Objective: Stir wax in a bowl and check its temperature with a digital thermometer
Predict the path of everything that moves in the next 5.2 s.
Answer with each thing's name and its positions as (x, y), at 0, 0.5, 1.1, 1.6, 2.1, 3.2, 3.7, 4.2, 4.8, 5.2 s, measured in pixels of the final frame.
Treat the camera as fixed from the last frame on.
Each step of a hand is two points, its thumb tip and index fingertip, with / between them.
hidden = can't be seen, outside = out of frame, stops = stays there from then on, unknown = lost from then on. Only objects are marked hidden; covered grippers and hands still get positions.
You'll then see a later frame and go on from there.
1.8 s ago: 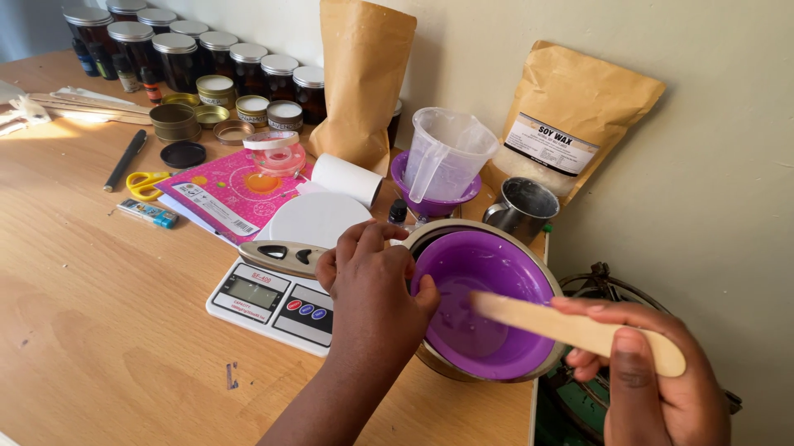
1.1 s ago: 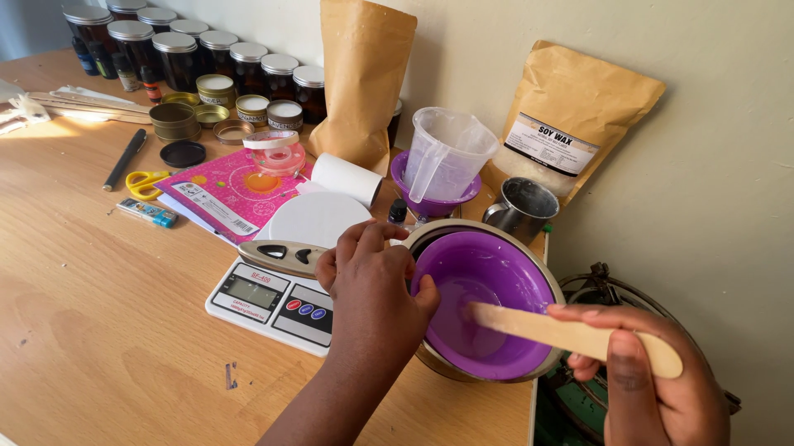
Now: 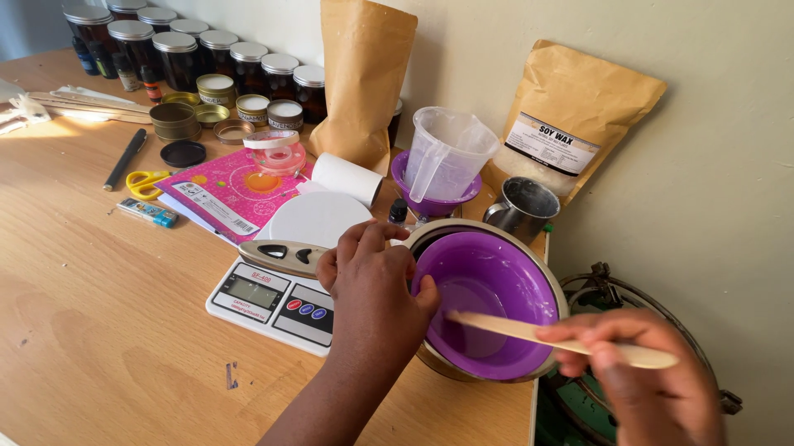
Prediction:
wooden stirring stick: (561, 338) (599, 346) (551, 324) (577, 351) (584, 320) (588, 317) (571, 340) (585, 359) (558, 346) (546, 359)
purple plastic bowl of melted wax: (485, 304) (486, 305) (484, 304) (486, 305) (487, 304) (484, 280) stops
left hand: (421, 286)/(409, 290) (420, 283)/(409, 291) (422, 286)/(410, 290) (422, 285)/(411, 292) (422, 286)/(410, 290) (431, 239)/(418, 226) (408, 270)/(419, 284) (360, 329)/(386, 326) (431, 266)/(411, 237) (430, 278)/(415, 276)
right hand: (596, 350)/(586, 353) (638, 341)/(633, 343) (594, 340)/(579, 331) (622, 349)/(615, 341) (620, 328)/(610, 321) (637, 339)/(630, 317) (610, 396)/(591, 360) (627, 420)/(597, 377) (590, 389)/(578, 370) (591, 383)/(586, 374)

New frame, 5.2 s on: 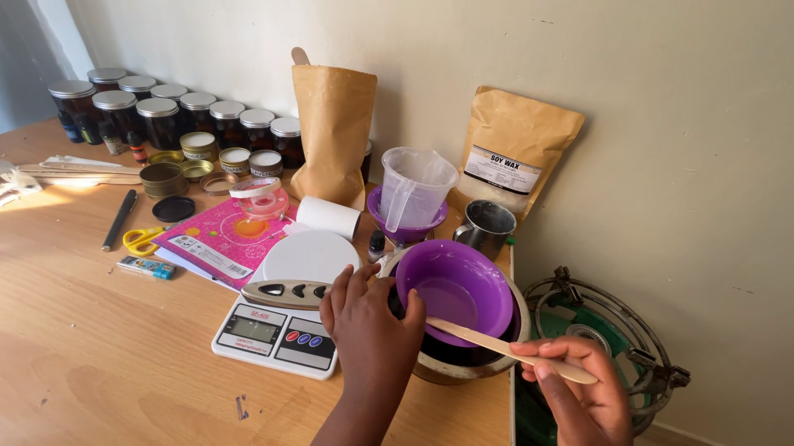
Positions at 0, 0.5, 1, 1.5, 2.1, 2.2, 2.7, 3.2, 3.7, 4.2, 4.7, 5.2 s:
wooden stirring stick: (510, 351) (522, 345) (591, 363) (598, 367) (523, 366) (517, 361) (538, 353) (500, 331) (540, 319) (557, 332) (524, 317) (518, 314)
purple plastic bowl of melted wax: (454, 292) (455, 309) (454, 307) (455, 308) (457, 307) (458, 308) stops
right hand: (545, 364)/(541, 358) (547, 372)/(553, 357) (639, 385)/(664, 365) (641, 395)/(662, 367) (566, 386)/(563, 354) (567, 381)/(567, 351) (578, 371)/(565, 361) (528, 359)/(506, 341) (578, 325)/(570, 315) (602, 323)/(599, 306) (564, 331)/(559, 313) (572, 330)/(559, 319)

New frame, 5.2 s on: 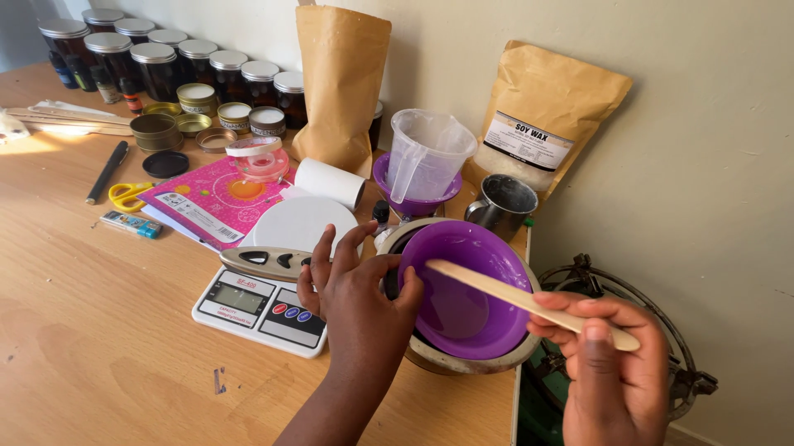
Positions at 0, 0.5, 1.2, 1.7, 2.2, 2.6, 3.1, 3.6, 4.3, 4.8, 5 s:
wooden stirring stick: (531, 304) (553, 295) (568, 297) (590, 309) (629, 308) (612, 334) (611, 336) (578, 306) (625, 324) (661, 337) (661, 336)
right hand: (597, 329)/(581, 313) (610, 319)/(597, 310) (636, 311)/(604, 299) (674, 321)/(640, 308) (741, 332)/(693, 308) (696, 335)/(659, 317) (699, 337)/(660, 316) (646, 313)/(618, 294) (716, 329)/(678, 320) (785, 353)/(733, 337) (786, 348)/(737, 334)

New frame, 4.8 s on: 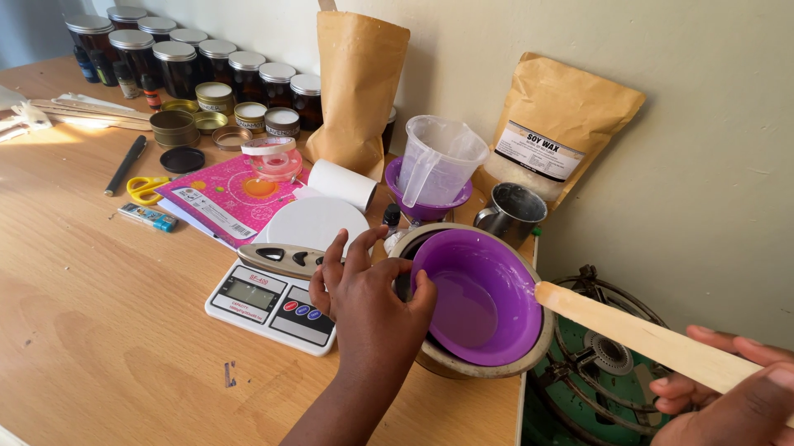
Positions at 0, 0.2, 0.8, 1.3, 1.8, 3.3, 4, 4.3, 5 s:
wooden stirring stick: (670, 348) (670, 347) (660, 344) (625, 341) (612, 339) (546, 318) (558, 318) (588, 340) (576, 351)
right hand: outside/(742, 350) outside/(746, 348) (765, 361)/(721, 345) (703, 348)/(666, 343) (678, 348)/(641, 347) (603, 337)/(581, 320) (597, 333)/(583, 328) (644, 338)/(620, 347) (634, 349)/(619, 357)

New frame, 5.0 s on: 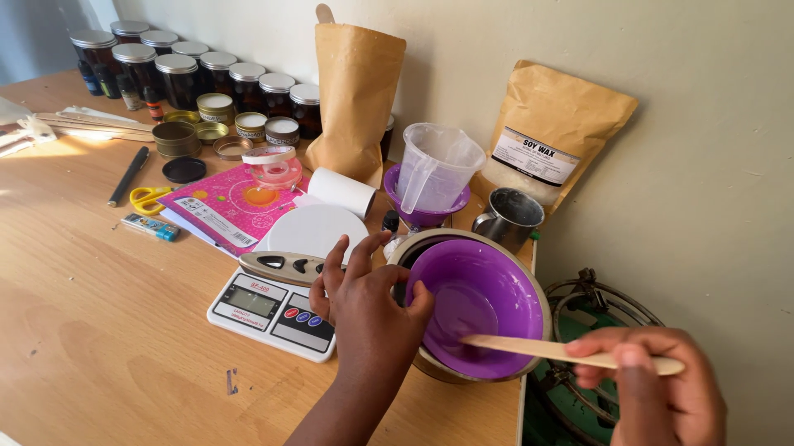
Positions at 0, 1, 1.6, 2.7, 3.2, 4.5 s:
wooden stirring stick: (572, 353) (531, 335) (589, 348) (537, 325) (519, 337) (581, 331)
purple plastic bowl of melted wax: (475, 308) (475, 310) (475, 309) (474, 302) (473, 299) (462, 276)
right hand: (628, 350)/(615, 358) (579, 356)/(568, 356) (649, 342)/(634, 346) (569, 344)/(559, 337) (569, 356)/(551, 345) (648, 354)/(633, 343)

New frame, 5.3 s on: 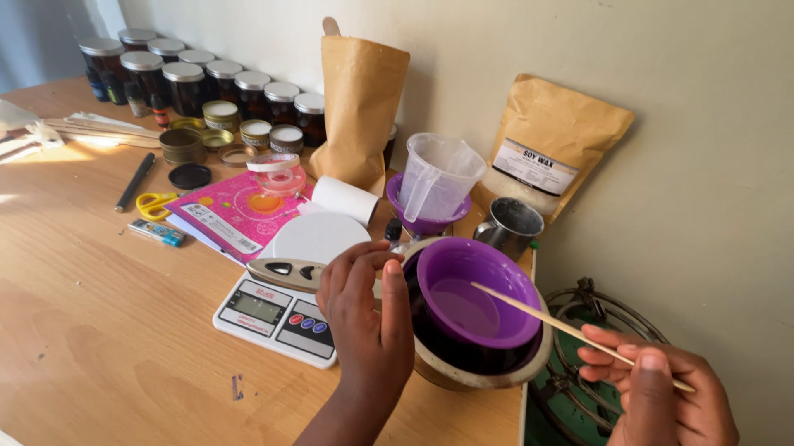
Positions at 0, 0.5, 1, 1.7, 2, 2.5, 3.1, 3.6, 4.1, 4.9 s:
wooden stirring stick: (579, 336) (588, 243) (524, 216) (487, 194) stops
digital probe thermometer: hidden hidden hidden hidden hidden hidden hidden hidden (491, 226) (633, 264)
left hand: (388, 267)/(402, 263) (408, 279)/(428, 278) (424, 295)/(442, 289) (418, 299)/(441, 293) (424, 297)/(442, 294) (419, 296)/(439, 295) (420, 297)/(440, 296) (413, 291)/(429, 288) (416, 298)/(429, 296) (396, 271)/(404, 258)
right hand: (653, 351)/(626, 352) (657, 266)/(669, 264) (563, 233)/(571, 230) (488, 222)/(479, 222) (457, 218)/(460, 238) (439, 225)/(439, 246) (439, 217)/(443, 246) (451, 239)/(457, 233) (485, 216)/(485, 215) (661, 296)/(651, 270)

